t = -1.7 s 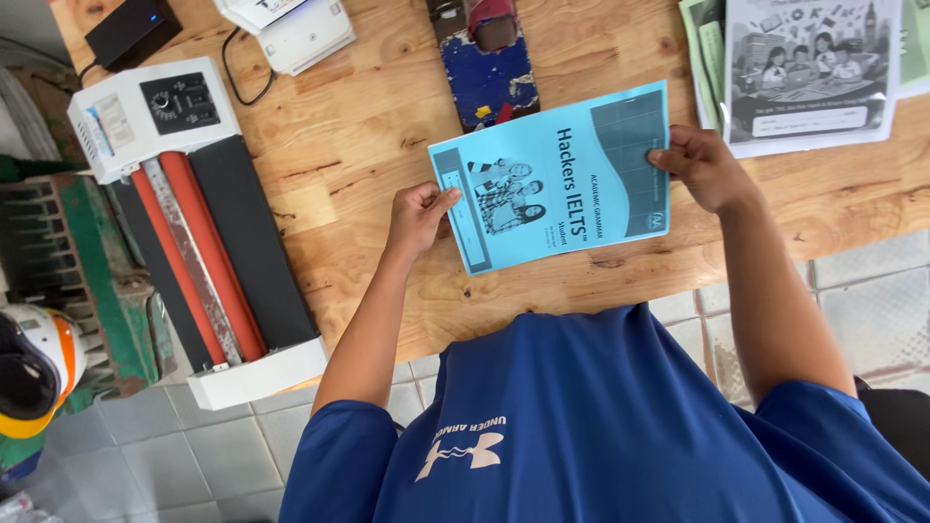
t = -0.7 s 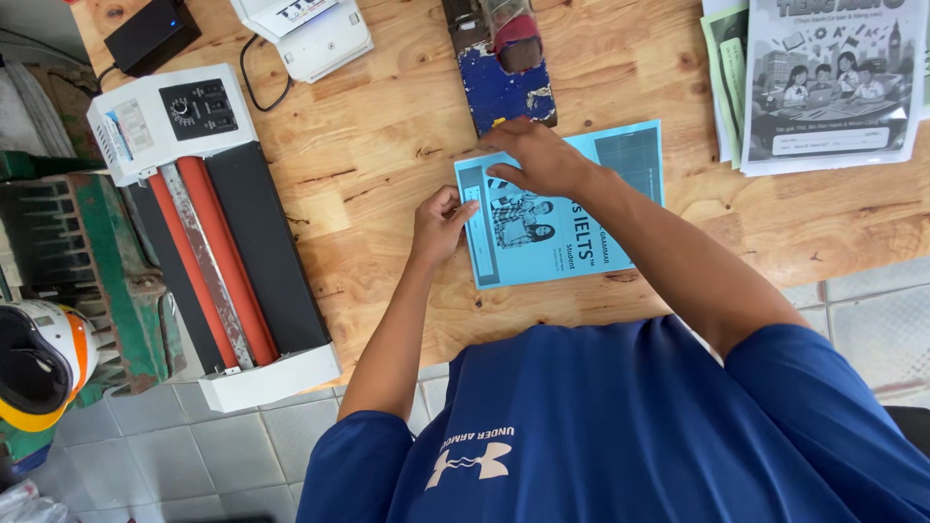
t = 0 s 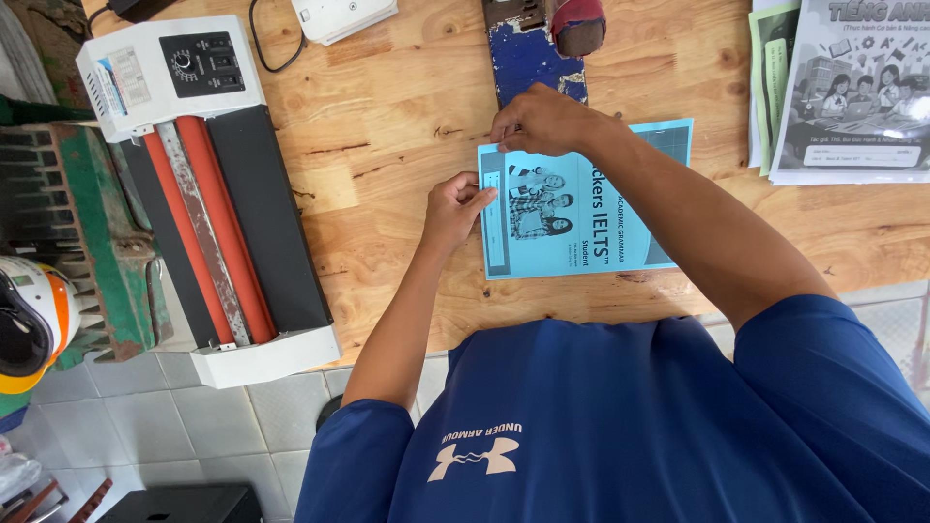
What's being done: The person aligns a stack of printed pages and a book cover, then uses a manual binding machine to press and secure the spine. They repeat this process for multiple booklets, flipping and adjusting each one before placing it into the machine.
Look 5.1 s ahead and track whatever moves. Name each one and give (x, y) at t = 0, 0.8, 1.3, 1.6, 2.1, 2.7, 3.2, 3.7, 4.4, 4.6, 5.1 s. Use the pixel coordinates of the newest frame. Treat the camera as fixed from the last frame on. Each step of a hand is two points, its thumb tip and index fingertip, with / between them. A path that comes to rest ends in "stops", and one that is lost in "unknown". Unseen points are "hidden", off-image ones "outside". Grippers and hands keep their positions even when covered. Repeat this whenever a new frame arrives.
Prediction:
blue Hackers IELTS booklet: (586, 202) (583, 204) (609, 173) (585, 174) (583, 207) (587, 226) (607, 185) (601, 174) (596, 190) (592, 197) (580, 184)
left hand: (495, 190)/(494, 189) (490, 195)/(487, 196) (474, 223)/(467, 207) (471, 209)/(467, 198) (466, 222)/(464, 209) (460, 231)/(457, 224) (468, 211)/(465, 197) (474, 197)/(469, 183) (470, 215)/(467, 218) (473, 215)/(470, 219) (479, 198)/(475, 205)
right hand: (503, 150)/(499, 142) (688, 163)/(729, 123) (725, 203)/(740, 190) (693, 182)/(701, 170) (711, 197)/(718, 179) (735, 201)/(738, 196) (742, 178)/(750, 171) (710, 169)/(721, 158) (717, 165)/(712, 154) (709, 163)/(706, 163) (679, 152)/(669, 152)

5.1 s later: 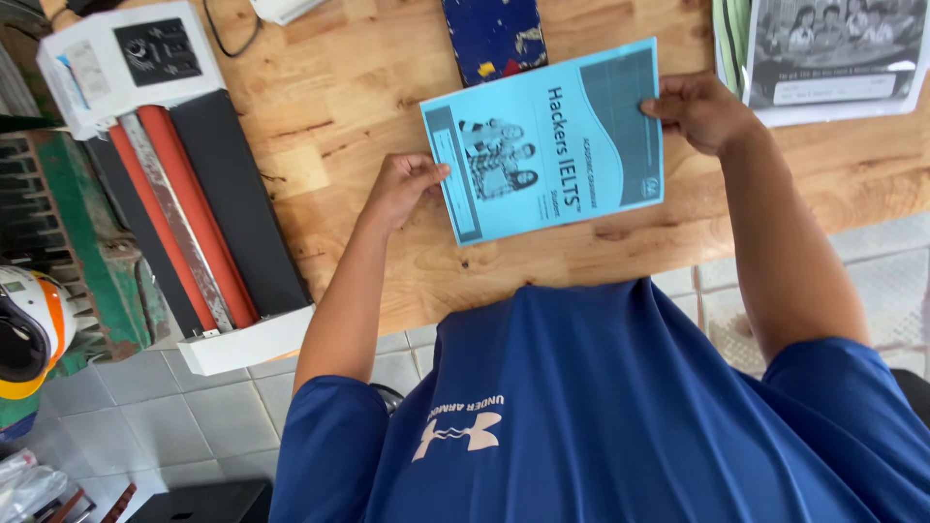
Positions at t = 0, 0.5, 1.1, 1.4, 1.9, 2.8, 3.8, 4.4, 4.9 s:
blue Hackers IELTS booklet: (548, 145) (543, 144) (544, 141) (542, 141) (541, 142) (552, 38) outside outside outside
left hand: (448, 168)/(444, 176) (447, 154)/(449, 166) (445, 150)/(448, 164) (446, 157)/(447, 168) (442, 161)/(444, 168) (444, 57)/(449, 67) (453, 25)/(453, 27) (422, 24)/(432, 31) (457, 21)/(457, 30)
right hand: (644, 103)/(635, 104) (632, 105)/(628, 104) (630, 108)/(632, 105) (629, 109)/(631, 106) (637, 111)/(638, 115) outside outside outside outside

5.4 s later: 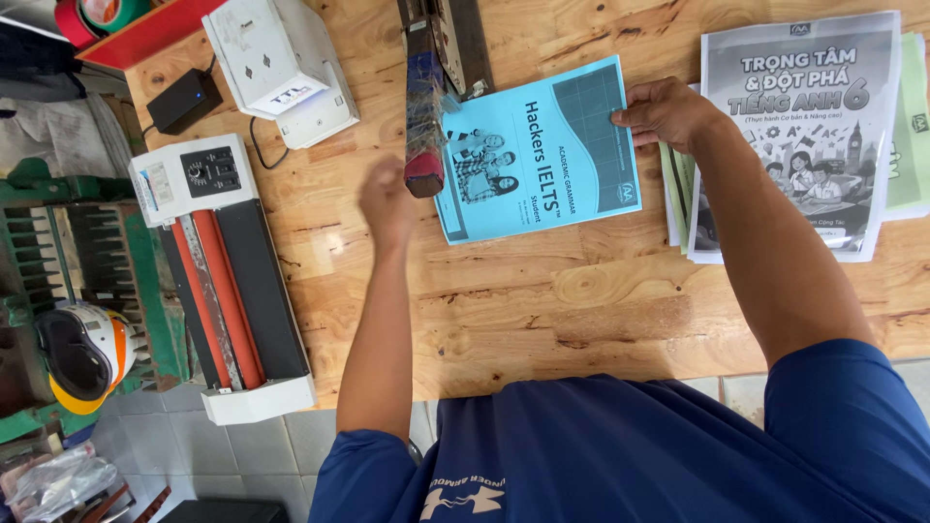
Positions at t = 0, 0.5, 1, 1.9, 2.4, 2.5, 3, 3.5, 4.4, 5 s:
blue Hackers IELTS booklet: (533, 153) (534, 153) (534, 172) (464, 310) (384, 499) (375, 504) (341, 465) (388, 416) (438, 398) (348, 418)
heavy-duty binding stapler with blue base: (443, 58) (443, 58) (438, 64) (440, 244) stops
left hand: (390, 168)/(395, 154) (517, 180)/(483, 189) (515, 203)/(506, 213) (408, 280)/(407, 269) (359, 402)/(361, 370) (356, 397)/(365, 375) (341, 416)/(350, 415) (381, 356)/(376, 352) (409, 350)/(396, 349) (418, 420)/(430, 405)
right hand: (612, 117)/(616, 118) (612, 121)/(614, 123) (607, 134)/(609, 129) (605, 259)/(599, 249) (543, 321)/(538, 319) (527, 335)/(518, 330) (540, 405)/(515, 398) (530, 358)/(540, 342) (760, 263)/(762, 261) (456, 328)/(441, 292)

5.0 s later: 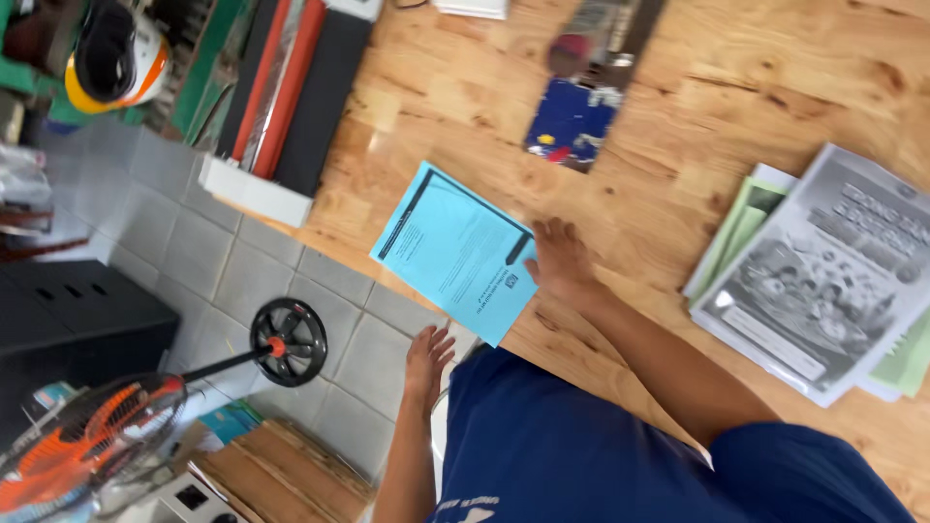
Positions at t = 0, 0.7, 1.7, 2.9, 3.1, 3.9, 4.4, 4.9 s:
blue Hackers IELTS booklet: (459, 253) (463, 203) (497, 162) stops
heavy-duty binding stapler with blue base: (599, 58) (599, 58) (750, 85) (694, 167) (694, 167) (694, 167) (694, 167) (756, 206)
gray-covered booklet with clear sheet: (825, 273) (825, 273) outside outside outside outside outside (901, 430)
green-covered stack of pages: (738, 232) (738, 232) (738, 232) outside outside outside outside outside
left hand: (425, 330)/(437, 327) (411, 214)/(413, 210) (701, 134)/(710, 110) (825, 242)/(792, 216) (839, 258)/(789, 211) outside (768, 309)/(839, 357) (725, 308)/(755, 316)
right hand: (531, 266)/(540, 228) (547, 301)/(556, 289) outside outside outside outside outside outside

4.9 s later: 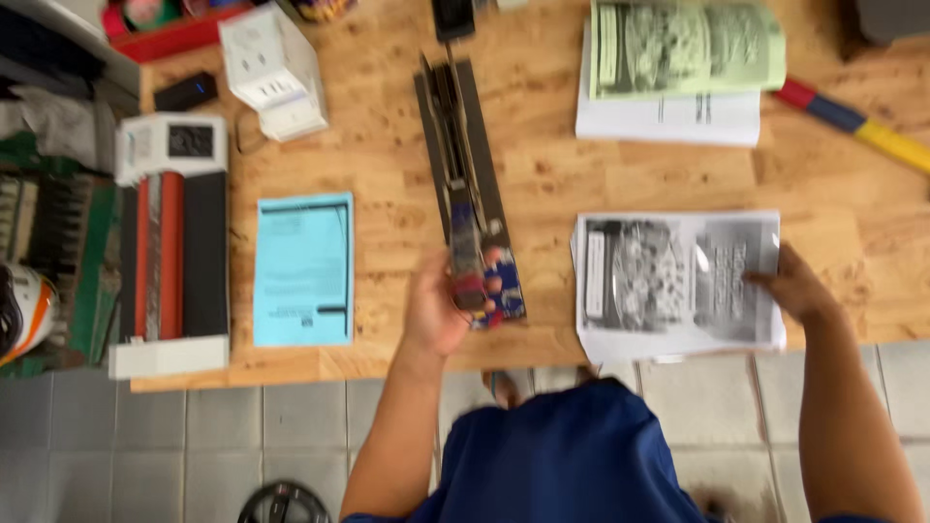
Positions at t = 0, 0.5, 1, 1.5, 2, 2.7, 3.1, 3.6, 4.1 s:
heavy-duty binding stapler with blue base: (466, 196) (439, 167) (429, 158) (426, 133) (464, 103) stops
gray-covered booklet with clear sheet: (679, 283) (662, 289) (615, 278) (615, 270) (622, 258) (612, 246) (639, 223) (629, 218) (635, 239)
left hand: (430, 266)/(462, 261) (401, 201)/(418, 205) (521, 301)/(509, 298) (417, 179)/(419, 161) (470, 229)/(472, 217) (547, 230)/(551, 233) (544, 266)/(533, 244) (543, 253)/(534, 222) (559, 269)/(556, 253)
right hand: (738, 279)/(745, 253) (728, 275)/(728, 247) (679, 269)/(676, 248) (677, 271)/(674, 253) (685, 260)/(683, 242) (684, 241)/(678, 225) (689, 263)/(704, 239) (686, 253)/(703, 231) (680, 284)/(705, 243)

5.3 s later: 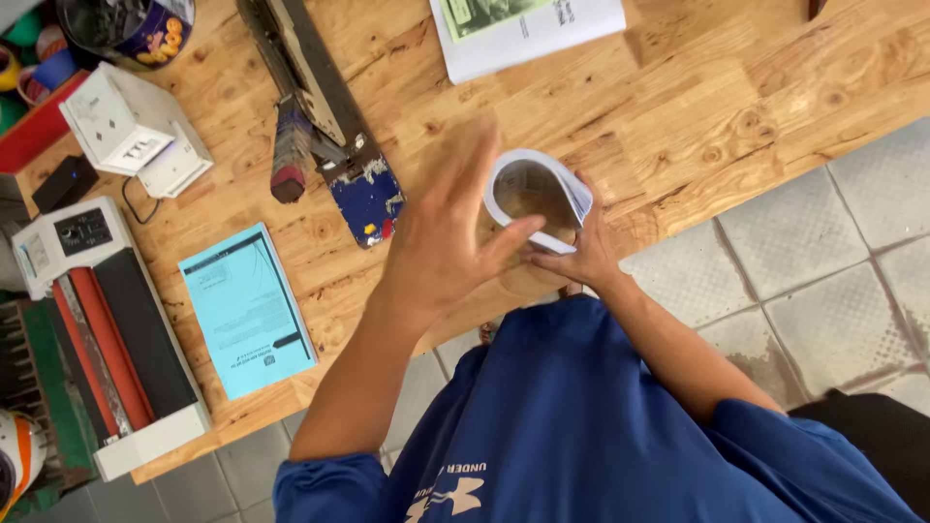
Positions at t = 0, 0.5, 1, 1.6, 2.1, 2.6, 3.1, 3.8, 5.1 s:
gray-covered booklet with clear sheet: (520, 171) (558, 210) (528, 204) (523, 205) (532, 193) (546, 221) (525, 192) (449, 311) (420, 234)
left hand: (531, 227)/(487, 141) (568, 231)/(556, 128) (524, 183)/(520, 158) (501, 250)/(480, 229) (541, 314)/(487, 227) (586, 309)/(583, 145) (564, 306)/(501, 243) (427, 299)/(424, 284) (372, 277)/(369, 276)
right hand: (529, 260)/(576, 181) (529, 263)/(593, 177) (539, 281)/(588, 181) (549, 256)/(568, 211) (516, 274)/(567, 203) (520, 275)/(574, 195) (538, 279)/(577, 200) (525, 264)/(504, 226) (468, 234)/(471, 222)

